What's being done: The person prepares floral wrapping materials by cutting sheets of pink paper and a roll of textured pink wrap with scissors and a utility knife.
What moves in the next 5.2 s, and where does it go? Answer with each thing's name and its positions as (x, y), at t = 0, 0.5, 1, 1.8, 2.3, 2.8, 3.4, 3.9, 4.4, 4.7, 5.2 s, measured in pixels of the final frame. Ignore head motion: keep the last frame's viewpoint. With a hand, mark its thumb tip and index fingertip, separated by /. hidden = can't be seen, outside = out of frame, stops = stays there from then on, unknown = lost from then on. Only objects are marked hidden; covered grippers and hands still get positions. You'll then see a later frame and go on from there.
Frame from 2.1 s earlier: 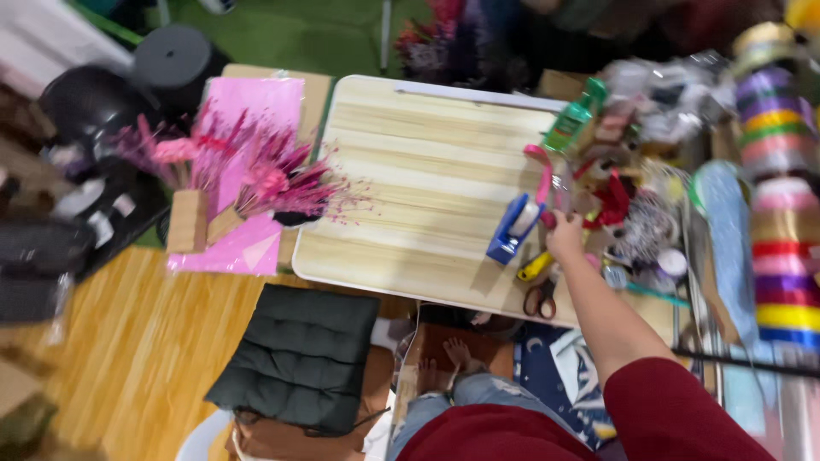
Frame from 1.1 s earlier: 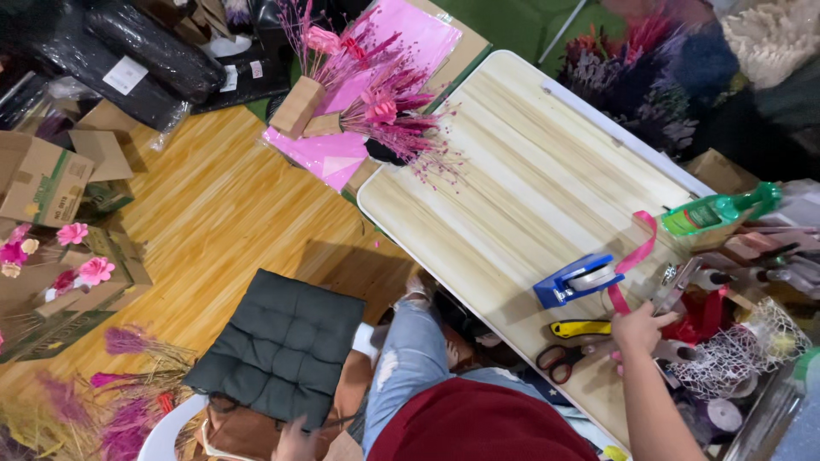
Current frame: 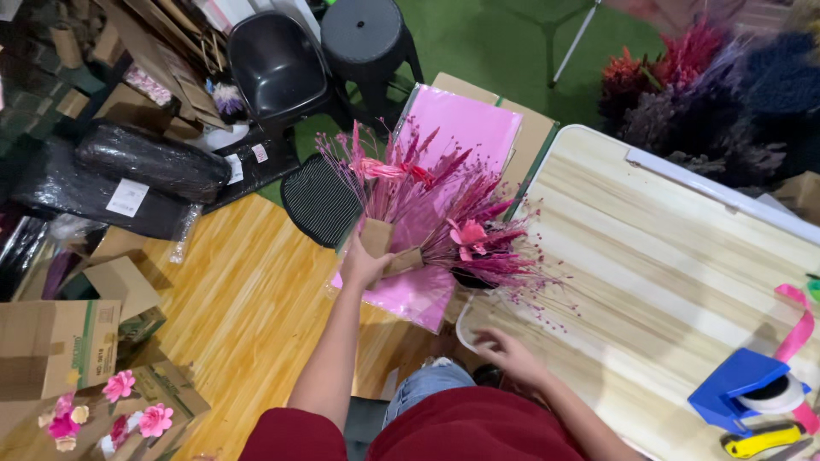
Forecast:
dried bouquet with several pink roses: (383, 199) (369, 200) (366, 184) (383, 172) (400, 155) (433, 164) (436, 137) (465, 154) (457, 182) (562, 185) outside
dried bouquet with one pink flower: (461, 246) (463, 244) (492, 254) (563, 258) (564, 260) (569, 251) stops
left hand: (399, 263)/(357, 235) (394, 265)/(357, 244) (390, 257)/(354, 229) (372, 241)/(352, 200) (404, 223)/(374, 189) (443, 227)/(410, 189) (437, 210)/(403, 175) (459, 224)/(425, 188) (463, 262)/(421, 224) (531, 283)/(494, 229) (736, 410)/(739, 334)
right hand: (481, 353)/(475, 337) (418, 254)/(422, 260) (455, 276)/(465, 274) (530, 283)/(538, 281) (536, 276)/(547, 276) (424, 340)/(416, 310) (432, 340)/(426, 304) (438, 321)/(436, 294) (431, 294)/(451, 256) (490, 295)/(511, 268) outside

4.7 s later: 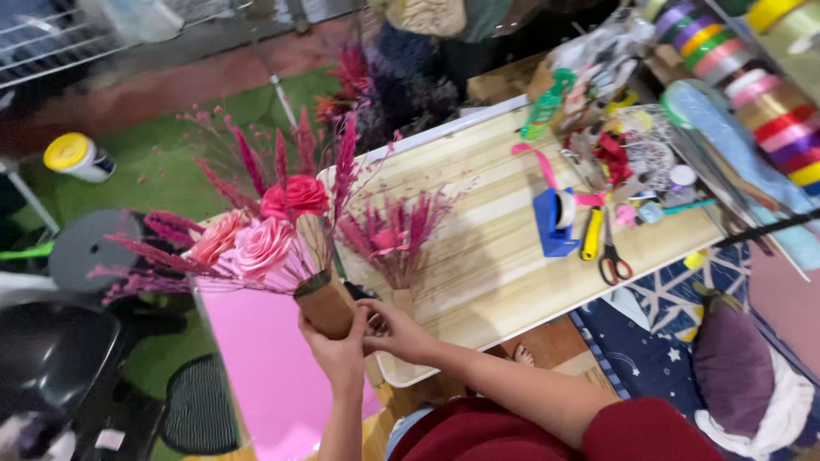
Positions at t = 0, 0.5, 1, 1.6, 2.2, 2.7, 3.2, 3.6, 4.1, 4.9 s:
dried bouquet with several pink roses: (292, 250) (689, 34) outside outside outside hidden hidden hidden hidden hidden
pack of lilac-pink wrapping paper: (275, 359) (275, 359) (275, 359) (275, 359) (275, 359) (275, 359) (275, 359) (275, 359) (234, 318) (247, 330)
black cloth item with white trim: (363, 305) (363, 305) (363, 305) (363, 305) (363, 305) (363, 305) (363, 305) (341, 317) (355, 312) (349, 331)
left hand: (365, 315)/(310, 307) (530, 259)/(489, 218) (523, 269)/(482, 247) (528, 266)/(487, 244) (543, 271)/(499, 253) (434, 308)/(408, 303) (352, 420)/(316, 435) (376, 454)/(349, 418) (219, 446)/(213, 434) (359, 393)/(340, 374)
right hand: (363, 347)/(359, 313) (725, 176)/(725, 141) outside outside outside (636, 193)/(628, 178) (408, 391)/(385, 381) (358, 344)/(347, 341) (362, 340)/(355, 331) (350, 381)/(345, 357)

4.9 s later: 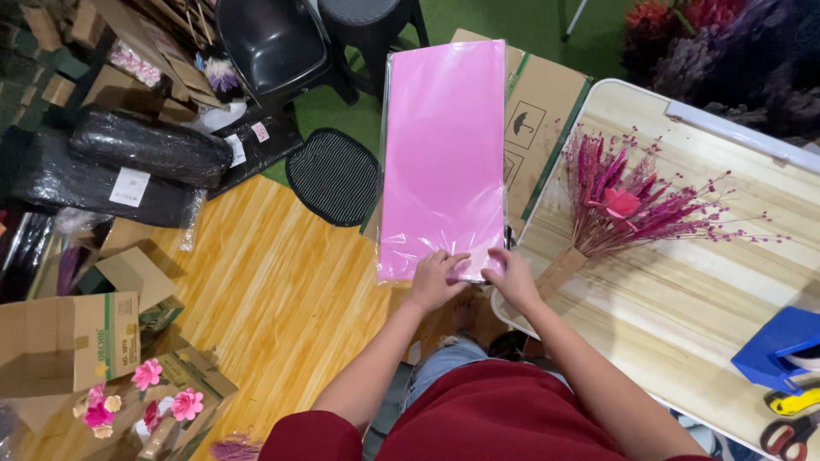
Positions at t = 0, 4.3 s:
left hand: (474, 289)/(474, 262) (38, 360)/(51, 369)
right hand: (474, 273)/(484, 253) outside

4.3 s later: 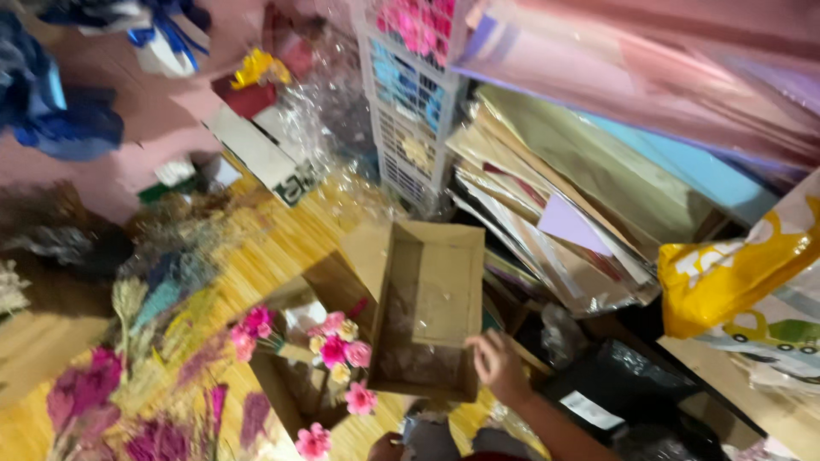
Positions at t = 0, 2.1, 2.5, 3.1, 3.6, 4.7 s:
right hand: (482, 357)/(470, 354) (555, 29)/outside outside outside (608, 20)/(611, 14) (390, 240)/(375, 204)

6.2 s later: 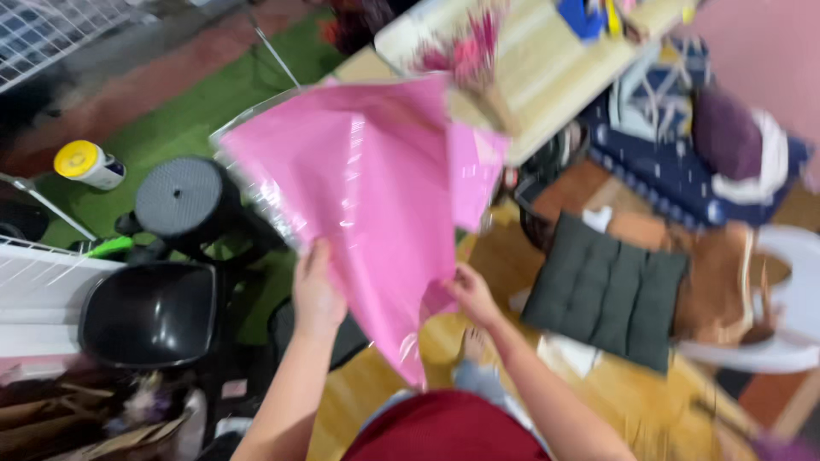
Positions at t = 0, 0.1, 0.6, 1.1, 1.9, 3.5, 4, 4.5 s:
pack of lilac-pink wrapping paper: (474, 166) (474, 166) (474, 166) (450, 150) (409, 157) hidden (398, 166) (391, 156)
pack of pink wrapping paper with gold corner label: (359, 205) (346, 176) (371, 120) (385, 126) outside outside (403, 26) (403, 26)
left hand: (321, 252)/(318, 242) (302, 227)/(299, 218) (304, 149)/(303, 154) (342, 172)/(318, 177) (223, 123)/(232, 104) (310, 157)/(338, 145) (402, 194)/(395, 201) (401, 189)/(383, 192)
right hand: (439, 289)/(442, 272) (445, 270)/(449, 253) (471, 185)/(474, 183) (503, 185)/(496, 173) (503, 136)/(504, 138) unknown

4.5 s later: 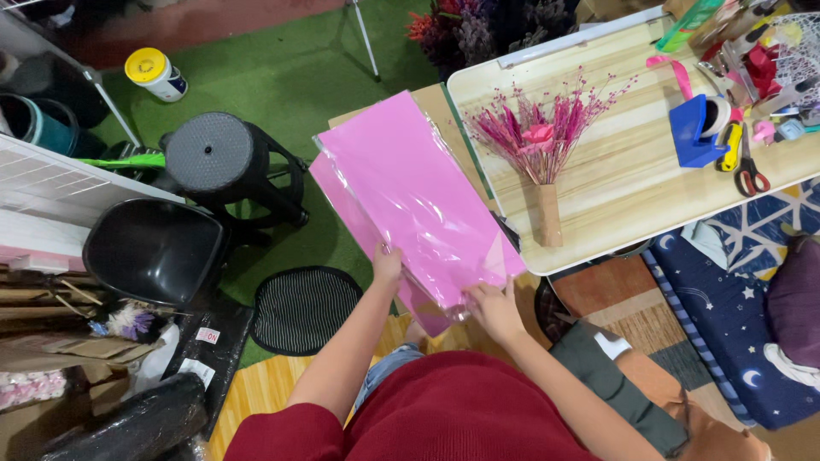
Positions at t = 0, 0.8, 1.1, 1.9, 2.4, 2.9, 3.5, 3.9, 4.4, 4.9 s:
pack of lilac-pink wrapping paper: (416, 199) (432, 181) (419, 172) (401, 172) (392, 168) (379, 164) (384, 176) (388, 174) (383, 172) (381, 171)
left hand: (404, 253)/(387, 244) (387, 213)/(379, 204) (384, 198)/(370, 188) (383, 180)/(376, 174) (378, 179)/(376, 179) (444, 212)/(379, 178) (415, 204)/(393, 190) (399, 196)/(389, 185) (408, 209)/(400, 193) (405, 211)/(401, 196)
right hand: (466, 313)/(463, 300) (462, 280)/(461, 283) (449, 289)/(446, 284) (428, 254)/(422, 244) (451, 235)/(440, 230) (430, 204)/(424, 198) (411, 202)/(416, 197) (426, 202)/(422, 207) (416, 228)/(422, 216) (417, 223)/(425, 212)

